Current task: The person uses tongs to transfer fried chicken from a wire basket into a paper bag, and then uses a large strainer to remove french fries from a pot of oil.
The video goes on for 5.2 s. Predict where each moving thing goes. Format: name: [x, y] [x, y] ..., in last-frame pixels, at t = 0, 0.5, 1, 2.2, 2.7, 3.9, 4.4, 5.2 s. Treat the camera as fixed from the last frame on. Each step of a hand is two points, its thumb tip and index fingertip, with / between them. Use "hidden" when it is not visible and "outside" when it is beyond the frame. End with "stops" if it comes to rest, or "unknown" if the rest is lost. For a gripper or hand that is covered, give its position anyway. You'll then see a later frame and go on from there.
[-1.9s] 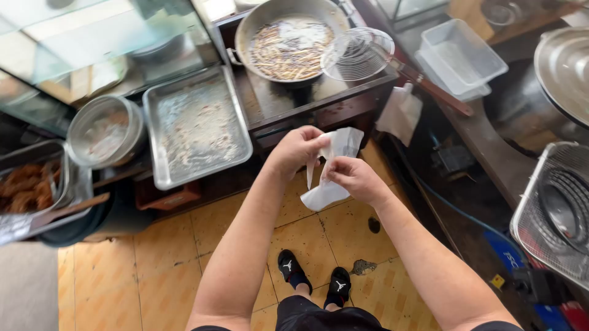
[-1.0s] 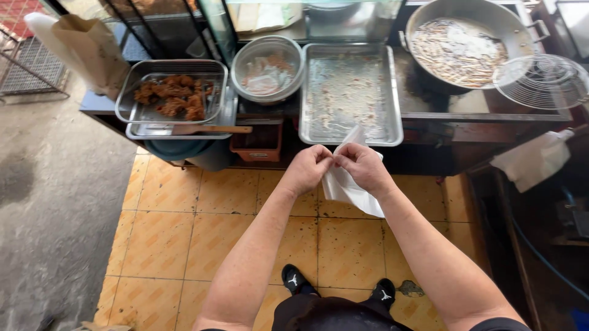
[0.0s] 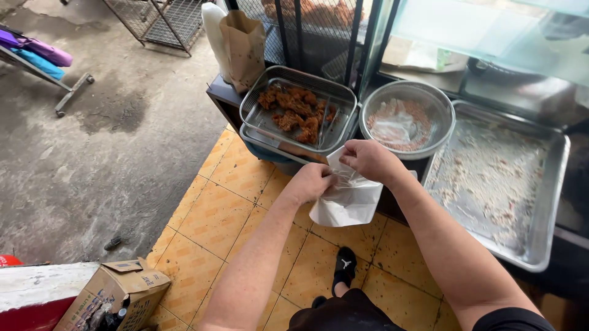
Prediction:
white plastic bag: [348, 195] [335, 153] [317, 141] [296, 126] [298, 142] [256, 108] [241, 120] [221, 73]
metal tongs: [325, 120] [325, 120] [325, 120] [325, 120] [325, 120] [325, 120] [333, 116] [328, 143]
black-framed mesh sliding door: [327, 37] [327, 37] [327, 37] [327, 37] [327, 37] [292, 18] [293, 7] [293, 7]
left hand: [340, 179]/[334, 180] [320, 135]/[316, 139] [309, 102]/[306, 110] [293, 103]/[294, 109] [296, 117]/[295, 121] [235, 98]/[241, 93] [226, 101]/[232, 102] [227, 50]/[226, 43]
right hand: [343, 160]/[345, 157] [329, 115]/[330, 114] [307, 109]/[306, 107] [300, 106]/[299, 107] [298, 127]/[297, 128] [315, 39]/[342, 13] [324, 137]/[338, 133] [336, 159]/[346, 161]

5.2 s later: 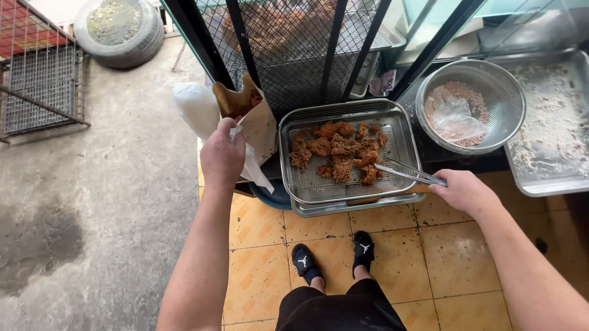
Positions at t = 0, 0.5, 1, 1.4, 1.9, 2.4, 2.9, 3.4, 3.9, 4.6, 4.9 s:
white plastic bag: [250, 165] [259, 161] [300, 146] [339, 147] [337, 150] [316, 170] [308, 164] [307, 171] [313, 168] [324, 164] [318, 176]
metal tongs: [410, 172] [403, 168] [433, 128] [445, 90] outside outside [422, 149] [394, 167] [416, 154] outside outside
fried chicken piece: [368, 165] [369, 168] [389, 108] [400, 68] outside hidden hidden hidden hidden hidden hidden
fried chicken piece: [369, 146] [369, 146] [369, 146] [369, 146] [369, 146] [369, 146] [369, 146] [366, 149] [390, 130] outside hidden
left hand: [242, 132]/[235, 125] [252, 127]/[238, 102] [292, 108]/[280, 90] [337, 109]/[328, 100] [336, 116]/[325, 110] [308, 136]/[296, 129] [305, 128]/[295, 120] [306, 136]/[298, 128] [311, 132]/[301, 123] [318, 131]/[306, 125] [309, 139]/[297, 133]
right hand: [430, 185]/[434, 178] [426, 177]/[427, 171] [451, 150]/[442, 154] [452, 120]/[442, 122] [464, 10]/[448, 17] outside [445, 163]/[439, 163] [407, 183]/[404, 184] [435, 181]/[428, 173] [471, 41]/[461, 58] outside

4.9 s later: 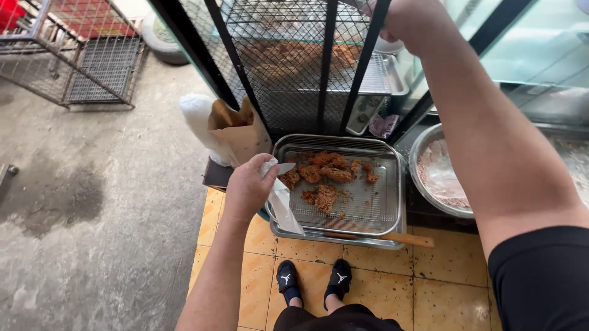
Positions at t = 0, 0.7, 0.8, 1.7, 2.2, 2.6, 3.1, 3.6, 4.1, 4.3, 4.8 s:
white plastic bag: [281, 202] [282, 186] [283, 186] [279, 190] [275, 194] [276, 191] [276, 192] [276, 193] [278, 192] [282, 192] [278, 200]
metal tongs: [359, 5] [403, 144] [402, 165] [419, 134] [419, 15] [404, 129] [346, 212] [345, 215] [376, 190] [418, 127] [410, 142]
fried chicken piece: [336, 174] [336, 174] [336, 174] [389, 92] hidden hidden hidden hidden hidden hidden hidden
fried chicken piece: [325, 198] [325, 198] [325, 198] [325, 198] [325, 198] [325, 198] [320, 193] [321, 194] [352, 163] [396, 89] hidden
left hand: [279, 166]/[271, 158] [283, 152]/[278, 144] [284, 152]/[279, 144] [282, 155]/[277, 148] [274, 158]/[268, 150] [277, 154]/[272, 146] [279, 159]/[274, 149] [280, 158]/[275, 151] [280, 156]/[274, 150] [284, 158]/[277, 152] [277, 167]/[270, 161]
right hand: [382, 15]/[385, 29] [420, 172]/[421, 159] [415, 183]/[416, 170] [448, 177]/[437, 177] [432, 16]/[419, 25] [429, 167]/[424, 159] [369, 226]/[366, 230] [366, 229]/[365, 232] [404, 217]/[397, 214] [446, 174]/[438, 169] outside/[394, 1]

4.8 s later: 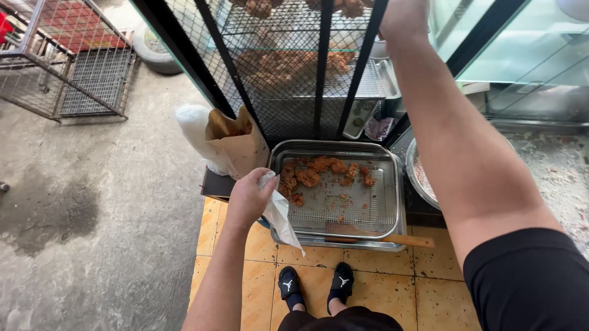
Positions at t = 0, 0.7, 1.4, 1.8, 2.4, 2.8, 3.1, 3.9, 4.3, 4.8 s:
white plastic bag: [279, 211] [268, 205] [263, 214] [275, 210] [277, 210] [268, 207] [264, 210] [250, 219] [270, 210] [266, 213]
metal tongs: [407, 148] [398, 166] [333, 194] [388, 183] [396, 130] [403, 83] [350, 197] [356, 193] [430, 117] [416, 11]
fried chicken piece: [308, 177] [308, 177] [308, 175] [355, 159] hidden hidden hidden hidden hidden hidden
fried chicken piece: [288, 181] [288, 181] [288, 181] [288, 181] [288, 181] [288, 181] [288, 181] [324, 172] [403, 81] hidden
left hand: [276, 178]/[269, 172] [270, 170]/[265, 164] [266, 179]/[261, 171] [279, 169]/[273, 163] [277, 169]/[271, 164] [267, 168]/[261, 162] [264, 170]/[259, 164] [255, 177]/[251, 171] [277, 170]/[272, 164] [266, 173]/[261, 168]
right hand: outside/[385, 11] [414, 191]/[413, 181] [353, 208]/[357, 198] [417, 208]/[409, 213] outside/[395, 8] [425, 126]/[420, 124] [372, 215]/[374, 211] [380, 218]/[377, 211] [455, 165]/[442, 164] [421, 7]/[408, 19]

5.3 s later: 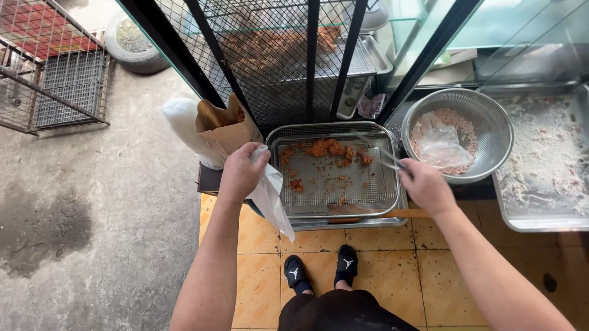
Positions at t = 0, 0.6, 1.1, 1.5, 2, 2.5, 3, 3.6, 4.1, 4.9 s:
white plastic bag: [269, 193] [263, 201] [261, 203] [260, 203] [261, 202] [262, 202] [270, 197] [282, 180] [274, 185] [275, 185]
metal tongs: [382, 153] [350, 151] [352, 144] [347, 144] [340, 143] [342, 144] [369, 135] [469, 26] outside outside
fried chicken piece: [327, 148] [327, 148] [327, 148] [312, 149] [311, 149] [312, 149] [333, 137] [409, 14] hidden hidden
left hand: [268, 152]/[262, 148] [261, 165]/[255, 160] [258, 167]/[252, 162] [257, 168]/[250, 164] [258, 172]/[250, 166] [259, 170]/[251, 164] [269, 163]/[262, 158] [286, 145]/[282, 142] [273, 152]/[269, 149] [276, 152]/[271, 147]
right hand: [403, 170]/[404, 166] [372, 161]/[371, 149] [374, 145]/[376, 138] [371, 144]/[372, 143] [365, 136]/[366, 139] [368, 140]/[370, 143] [402, 134]/[402, 136] [534, 36]/[524, 46] outside [422, 21]/[415, 30]

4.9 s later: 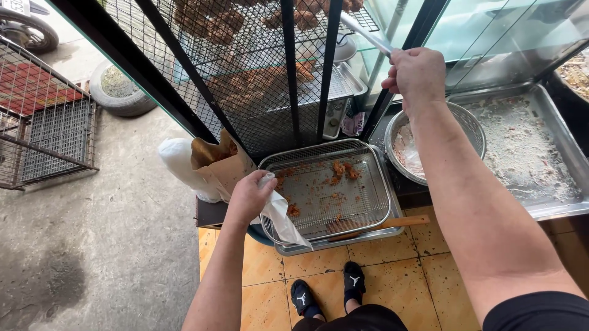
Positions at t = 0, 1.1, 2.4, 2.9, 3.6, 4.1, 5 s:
white plastic bag: [278, 211] [279, 215] [265, 220] [296, 203] [369, 137] [327, 83] [327, 83]
metal tongs: [366, 34] [367, 171] [347, 183] [355, 188] stops
brown paper bag: [223, 163] [223, 163] [223, 163] [223, 163] [223, 163] [223, 163] [230, 173]
small fried chicken scrap: [339, 169] [343, 157] hidden hidden hidden hidden hidden
left hand: [276, 179]/[270, 175] [276, 182]/[269, 179] [235, 206]/[236, 204] [280, 202]/[279, 177] [322, 181]/[316, 165] [278, 208]/[273, 201] [220, 194]/[234, 197]
right hand: [395, 53]/[390, 61] [388, 184]/[388, 183] [375, 193]/[375, 183] [298, 217]/[309, 171] [374, 137]/[369, 124] [345, 102]/[350, 80] [262, 158]/[254, 151]

